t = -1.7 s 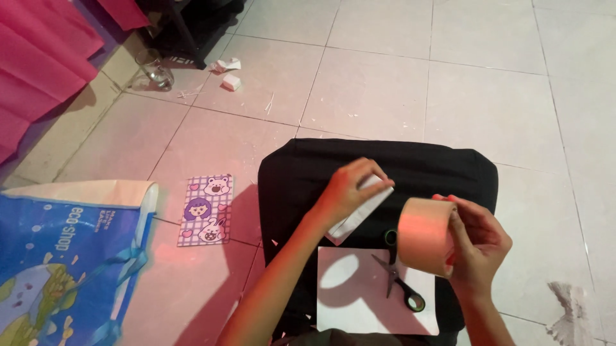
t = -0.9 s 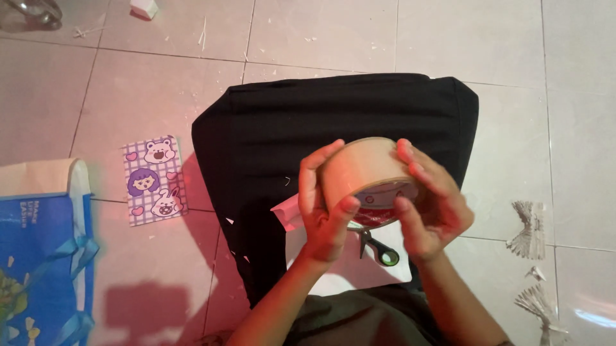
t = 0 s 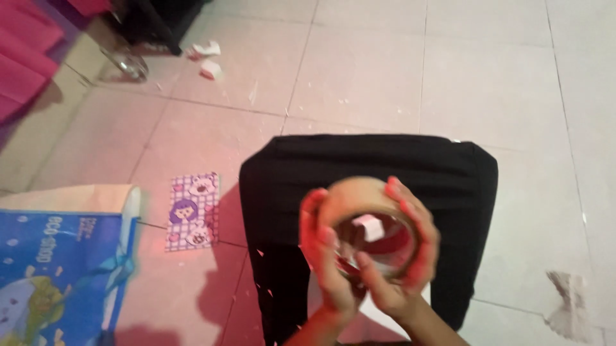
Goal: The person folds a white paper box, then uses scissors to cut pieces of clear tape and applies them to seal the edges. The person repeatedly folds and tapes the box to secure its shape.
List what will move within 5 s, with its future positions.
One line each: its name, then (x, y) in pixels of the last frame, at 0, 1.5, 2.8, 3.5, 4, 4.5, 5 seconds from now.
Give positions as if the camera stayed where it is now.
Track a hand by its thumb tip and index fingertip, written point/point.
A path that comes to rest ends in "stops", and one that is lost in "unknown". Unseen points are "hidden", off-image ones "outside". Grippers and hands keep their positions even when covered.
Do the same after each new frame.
roll of clear tape: (368, 229) (390, 262) (348, 210) (349, 213) (349, 221) (350, 210) (339, 234)
left hand: (325, 226)/(320, 191) (388, 249)/(385, 222) (325, 216)/(326, 167) (333, 217)/(327, 182) (332, 222)/(328, 190) (334, 220)/(326, 191) (320, 209)/(334, 167)
right hand: (372, 246)/(405, 206) (437, 242)/(410, 235) (372, 211)/(361, 188) (363, 235)/(373, 213) (357, 243)/(366, 216) (359, 248)/(369, 216) (336, 249)/(347, 220)

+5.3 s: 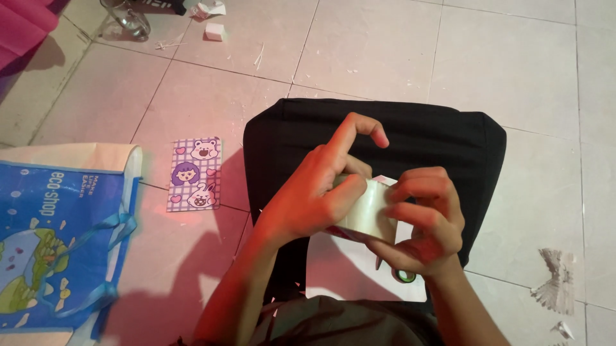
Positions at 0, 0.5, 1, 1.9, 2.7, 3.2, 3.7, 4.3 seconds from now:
roll of clear tape: (364, 210) (369, 231) (372, 234) (359, 231) (372, 211) (379, 172) (393, 171) (395, 171)
left hand: (351, 183)/(377, 142) (369, 190)/(392, 157) (371, 196)/(392, 165) (359, 188)/(379, 162) (358, 187)/(370, 173) (371, 188)/(370, 181) (382, 177)/(383, 174) (394, 179)/(394, 170)
right hand: (360, 229)/(387, 206) (373, 249)/(377, 220) (375, 252)/(383, 222) (366, 237)/(371, 209) (393, 232)/(381, 213) (376, 209)/(383, 189) (384, 206)/(392, 192) (393, 196)/(395, 192)

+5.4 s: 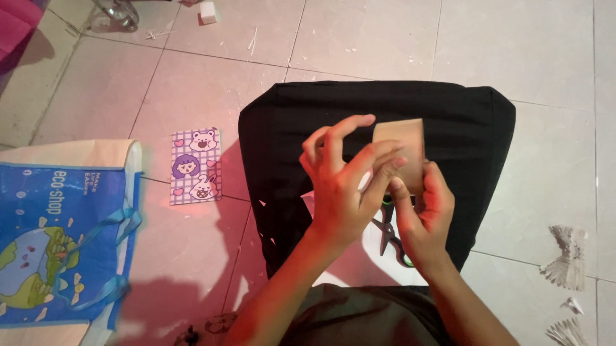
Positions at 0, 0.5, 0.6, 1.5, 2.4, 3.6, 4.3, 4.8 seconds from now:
roll of clear tape: (399, 156) (406, 158) (409, 160) (430, 165) (422, 169) (408, 177) (411, 201) (400, 271)
left hand: (401, 161)/(389, 150) (403, 164)/(400, 154) (405, 167)/(402, 158) (422, 179)/(426, 168) (409, 176)/(408, 167) (393, 173)/(386, 165) (391, 200)/(390, 197) (402, 239)/(392, 234)
right hand: (394, 178)/(400, 176) (396, 185)/(408, 170) (397, 188)/(410, 177) (409, 196)/(421, 184) (404, 203)/(414, 193) (391, 203)/(406, 201) (396, 213)/(404, 204) (403, 300)/(399, 254)

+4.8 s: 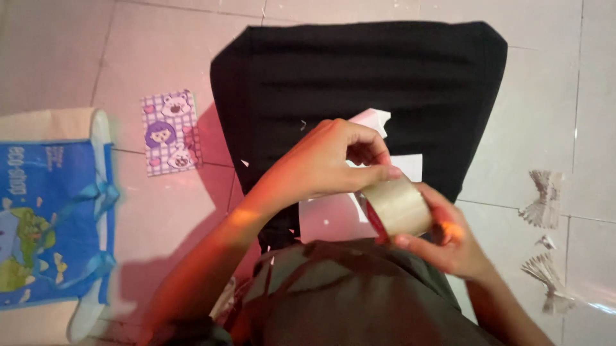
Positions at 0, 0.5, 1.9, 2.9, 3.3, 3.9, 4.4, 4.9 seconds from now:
roll of clear tape: (395, 207) (351, 216) (349, 225) stops
black and green scissors: (387, 183) (387, 183) (389, 193) (401, 205) (392, 204) (394, 201) (389, 201) (393, 197)
left hand: (395, 175)/(384, 172) (347, 176)/(342, 176) (354, 157)/(350, 158) (349, 186)/(341, 179) (349, 188)/(342, 181) stops
right hand: (397, 239)/(391, 195) (349, 220)/(342, 199) (408, 210)/(385, 174) (427, 232)/(400, 194) (417, 229)/(393, 194) (422, 217)/(393, 191) (425, 220)/(395, 188) (426, 226)/(393, 179)

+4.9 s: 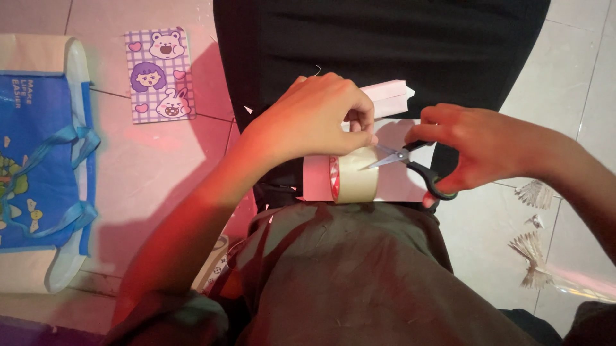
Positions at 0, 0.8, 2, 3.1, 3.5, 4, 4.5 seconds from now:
white paper box: (381, 100) (381, 100) (381, 100) (434, 98) (447, 92) (460, 108) (450, 117)
black and green scissors: (408, 159) (384, 157) (409, 174) (462, 174) stops
piece of clear tape: hidden (355, 150) (406, 54) (461, 32) (503, 60) (508, 51) (491, 69)
left hand: (368, 144)/(357, 136) (373, 145)/(359, 136) (397, 121)/(408, 51) (455, 111)/(468, 14) (494, 80)/(508, 51) (506, 71)/(522, 38) (485, 81)/(497, 53)
right hand: (437, 192)/(406, 140) (421, 181)/(383, 143) (424, 207)/(424, 167) (430, 117)/(460, 79) (454, 105)/(474, 68) (449, 116)/(464, 70) (443, 118)/(453, 74)

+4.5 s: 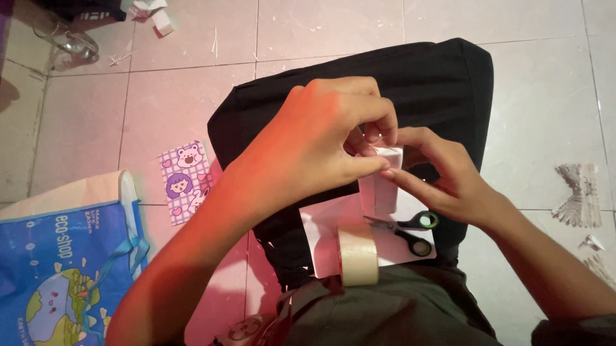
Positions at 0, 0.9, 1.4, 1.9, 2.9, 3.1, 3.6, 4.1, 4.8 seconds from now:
white paper box: (380, 181) (381, 186) (381, 191) (380, 191) (371, 179) (374, 177) (381, 144) (314, 122) (302, 122)
piece of clear tape: (382, 151) (380, 157) (382, 164) (381, 165) (371, 173) (373, 169) hidden hidden hidden
left hand: (382, 159)/(381, 140) (383, 165)/(371, 137) (391, 180)/(377, 148) (367, 158)/(376, 150) (371, 163)/(355, 146) (364, 154)/(364, 156) (391, 169)/(381, 128) (290, 100)/(291, 70) (242, 89)/(250, 52)
right hand: (389, 174)/(384, 140) (389, 183)/(384, 149) (397, 177)/(391, 157) (392, 185)/(390, 167) (388, 189)/(421, 168) (389, 177)/(430, 162) (414, 128)/(391, 115) (363, 177)/(371, 88) (344, 164)/(345, 134)

